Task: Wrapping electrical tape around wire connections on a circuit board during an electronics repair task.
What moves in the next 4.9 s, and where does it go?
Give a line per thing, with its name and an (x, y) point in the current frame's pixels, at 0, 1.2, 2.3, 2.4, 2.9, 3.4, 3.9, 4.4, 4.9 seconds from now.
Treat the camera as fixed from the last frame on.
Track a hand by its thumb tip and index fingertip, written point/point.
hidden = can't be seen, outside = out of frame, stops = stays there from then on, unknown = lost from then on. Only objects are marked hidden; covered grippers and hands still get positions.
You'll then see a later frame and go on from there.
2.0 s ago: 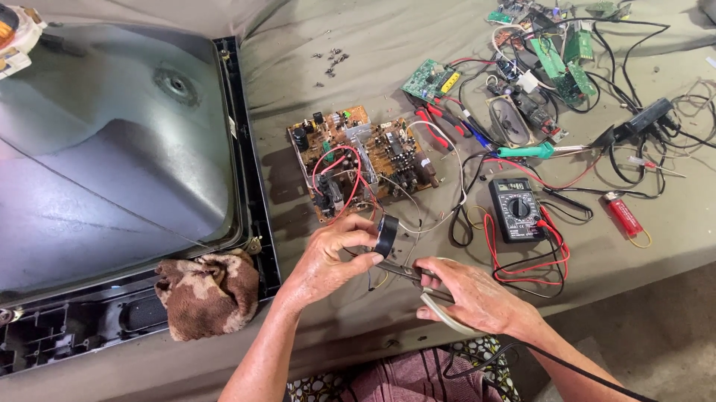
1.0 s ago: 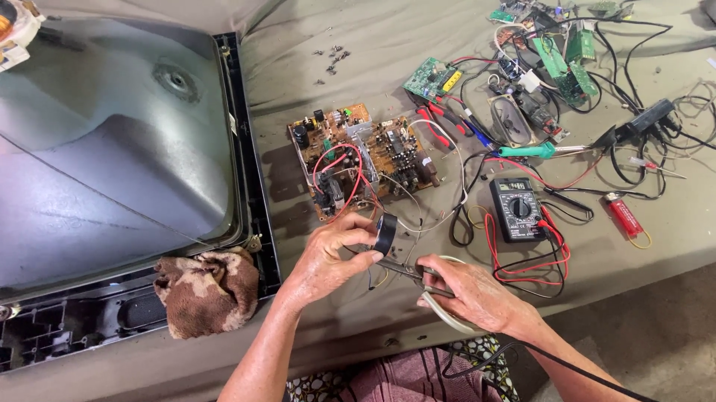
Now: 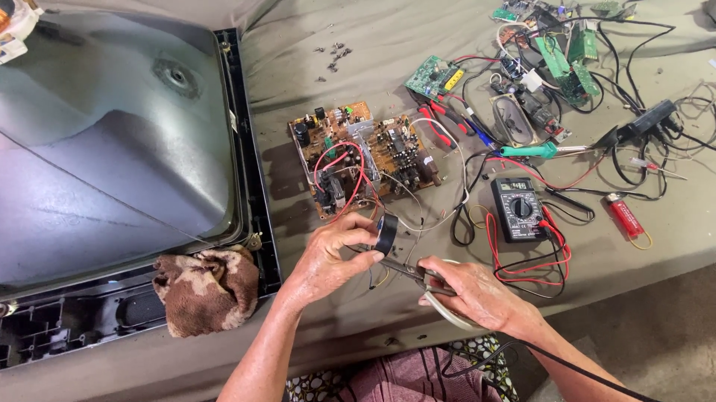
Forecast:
black electrical tape roll: (386, 233) (381, 229) (380, 227) (381, 228) (384, 231) (382, 229) (375, 224) (383, 228) (386, 230)
left hand: (382, 256)/(381, 250) (377, 251)/(382, 240) (376, 249)/(379, 243) (377, 250)/(381, 243) (377, 252)/(378, 242) (377, 249)/(381, 240) (370, 246)/(374, 239) (377, 251)/(383, 243) (380, 251)/(384, 242)

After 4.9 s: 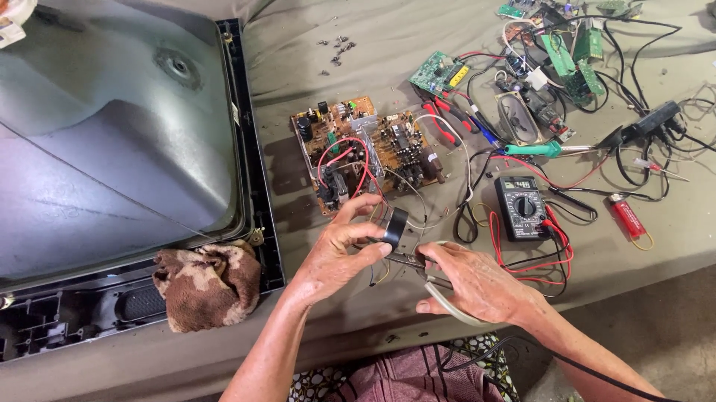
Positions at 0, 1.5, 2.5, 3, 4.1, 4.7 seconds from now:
black electrical tape roll: (394, 228) (394, 227) (397, 228) (395, 228) (455, 262) (472, 263)
scissors with white handles: (432, 275) (434, 276) (431, 275) (430, 275) (529, 236) (599, 199)
left hand: (387, 249)/(391, 239) (389, 249)/(391, 240) (393, 248)/(395, 239) (390, 248)/(393, 239) (450, 281)/(452, 278) (466, 259)/(468, 239)
right hand: (418, 308)/(420, 259) (417, 305)/(425, 266) (415, 309)/(411, 253) (417, 293)/(412, 255) (514, 239)/(543, 214) (589, 207)/(612, 200)

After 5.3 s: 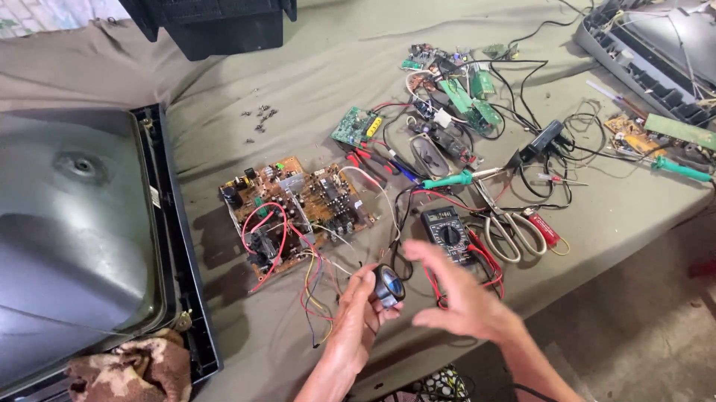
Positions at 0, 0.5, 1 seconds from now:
black electrical tape roll: (388, 286) (501, 200) (503, 185)
left hand: (371, 276)/(381, 267) (353, 317)/(346, 288) (275, 345)/(272, 329)
right hand: (409, 320)/(408, 246) (482, 208)/(501, 183) (492, 191)/(513, 175)

